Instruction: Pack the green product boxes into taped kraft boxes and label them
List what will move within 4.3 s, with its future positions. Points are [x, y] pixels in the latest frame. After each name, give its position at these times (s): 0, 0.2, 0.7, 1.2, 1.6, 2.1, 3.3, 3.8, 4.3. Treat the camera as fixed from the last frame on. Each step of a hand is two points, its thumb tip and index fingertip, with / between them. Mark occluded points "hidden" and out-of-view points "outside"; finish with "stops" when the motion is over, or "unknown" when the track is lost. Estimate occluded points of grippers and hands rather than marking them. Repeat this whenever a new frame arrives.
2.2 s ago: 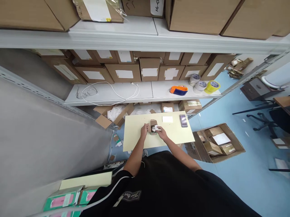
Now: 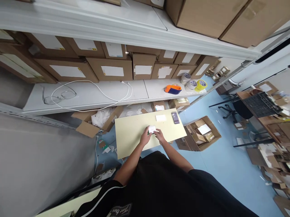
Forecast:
green product box: [152, 130] [149, 128] [125, 125] stops
orange and blue tape dispenser: [173, 89] [173, 89] [173, 89] [173, 89] [173, 89] [170, 90] [173, 131] [176, 132] [176, 132]
left hand: [151, 133]/[150, 126] [148, 131]/[147, 125] [125, 126]/[121, 120] [133, 122]/[131, 115] [153, 118]/[152, 112] [147, 132]/[143, 126] [161, 148]/[158, 142] [154, 172]/[149, 165] outside
right hand: [154, 131]/[155, 130] [150, 130]/[151, 129] [125, 126]/[125, 125] [148, 121]/[148, 118] [175, 102]/[176, 94] [173, 93]/[173, 92] [175, 132]/[174, 130] [160, 146]/[156, 138] outside

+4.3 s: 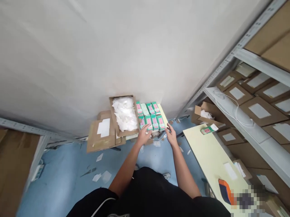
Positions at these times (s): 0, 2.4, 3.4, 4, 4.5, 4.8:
kraft shipping box with white label: [101, 133] [76, 126] [161, 137] [201, 142] [216, 152] [223, 149]
left hand: [151, 131]/[153, 125] [63, 140]/[72, 134] [140, 143]/[143, 129] [182, 137]/[185, 129] [202, 143]/[203, 140] [214, 145]/[212, 142]
right hand: [166, 128]/[166, 123] [95, 135]/[102, 129] [172, 155]/[176, 147] [206, 164]/[209, 159] [218, 173]/[219, 168] [219, 167]/[221, 163]

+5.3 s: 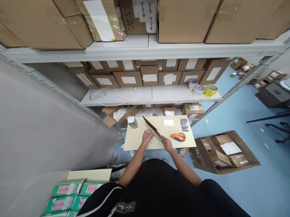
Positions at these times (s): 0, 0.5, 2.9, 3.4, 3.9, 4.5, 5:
orange and blue tape dispenser: [179, 137] [179, 137] [179, 134] [179, 129] [160, 130] stops
kraft shipping box with white label: [154, 130] [155, 132] hidden [158, 133] [156, 134] [153, 136] [153, 135]
left hand: [152, 131]/[149, 130] [145, 123]/[142, 120] unknown
right hand: [162, 141]/[160, 136] [164, 139]/[163, 134] [177, 136]/[179, 135] [179, 133]/[180, 130] [160, 133]/[160, 131] [158, 133]/[159, 132] [159, 131]/[162, 132]

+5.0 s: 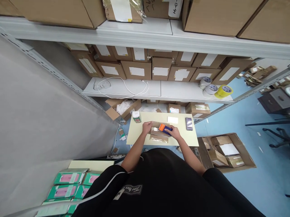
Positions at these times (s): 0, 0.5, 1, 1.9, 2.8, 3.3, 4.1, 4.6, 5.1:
orange and blue tape dispenser: [165, 128] [166, 130] [163, 129] [176, 131] [181, 132] [182, 136] stops
kraft shipping box with white label: [159, 133] [158, 132] [159, 132] [161, 131] [161, 130] [161, 131] [158, 130] [159, 125] [157, 124]
left hand: [153, 121]/[153, 124] [151, 125]/[152, 126] [151, 126]/[151, 127] [153, 126]/[154, 128] [154, 125]/[154, 127] [155, 125]/[154, 126] [151, 132]/[150, 131] [152, 134]/[147, 123] [155, 126]/[154, 124]
right hand: [165, 129]/[168, 130] [165, 129]/[169, 129] [162, 129]/[167, 128] [174, 130]/[179, 130] [181, 134]/[182, 134] [169, 129]/[171, 128] [165, 134]/[169, 129] [166, 135]/[172, 126] [161, 127]/[160, 124]

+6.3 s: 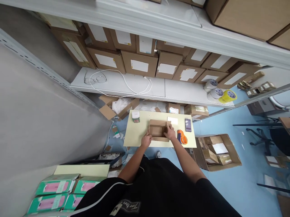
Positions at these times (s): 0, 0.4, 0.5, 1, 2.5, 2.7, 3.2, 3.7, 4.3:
kraft shipping box with white label: [159, 130] [158, 131] [158, 132] [160, 133] outside outside outside outside outside
left hand: [152, 139]/[152, 138] [154, 140]/[154, 134] [154, 141]/[154, 136] [153, 142]/[152, 141] outside outside outside outside outside
right hand: [164, 134]/[166, 123] [164, 133]/[165, 124] [164, 133]/[165, 125] [163, 132]/[163, 124] outside outside outside outside outside

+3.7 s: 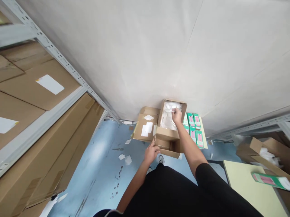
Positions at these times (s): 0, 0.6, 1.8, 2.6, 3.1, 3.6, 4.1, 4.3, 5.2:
green product box: [271, 180] [271, 180] [271, 180] [271, 180] [261, 166] [277, 192] [272, 209] [269, 208] [250, 207]
kraft shipping box with white label: [167, 143] [169, 149] outside outside outside outside outside outside outside
bunch of white packing padding: [174, 111] [166, 147] outside outside outside outside hidden hidden hidden
left hand: [159, 152]/[160, 150] [158, 156]/[160, 153] [253, 209]/[256, 210] [265, 188]/[268, 190] [274, 168]/[272, 162] outside [279, 203]/[280, 200] [262, 203]/[263, 198] [247, 209]/[243, 207]
right hand: [173, 112]/[172, 111] [168, 153]/[170, 144] outside outside [280, 173]/[277, 170] outside outside outside outside

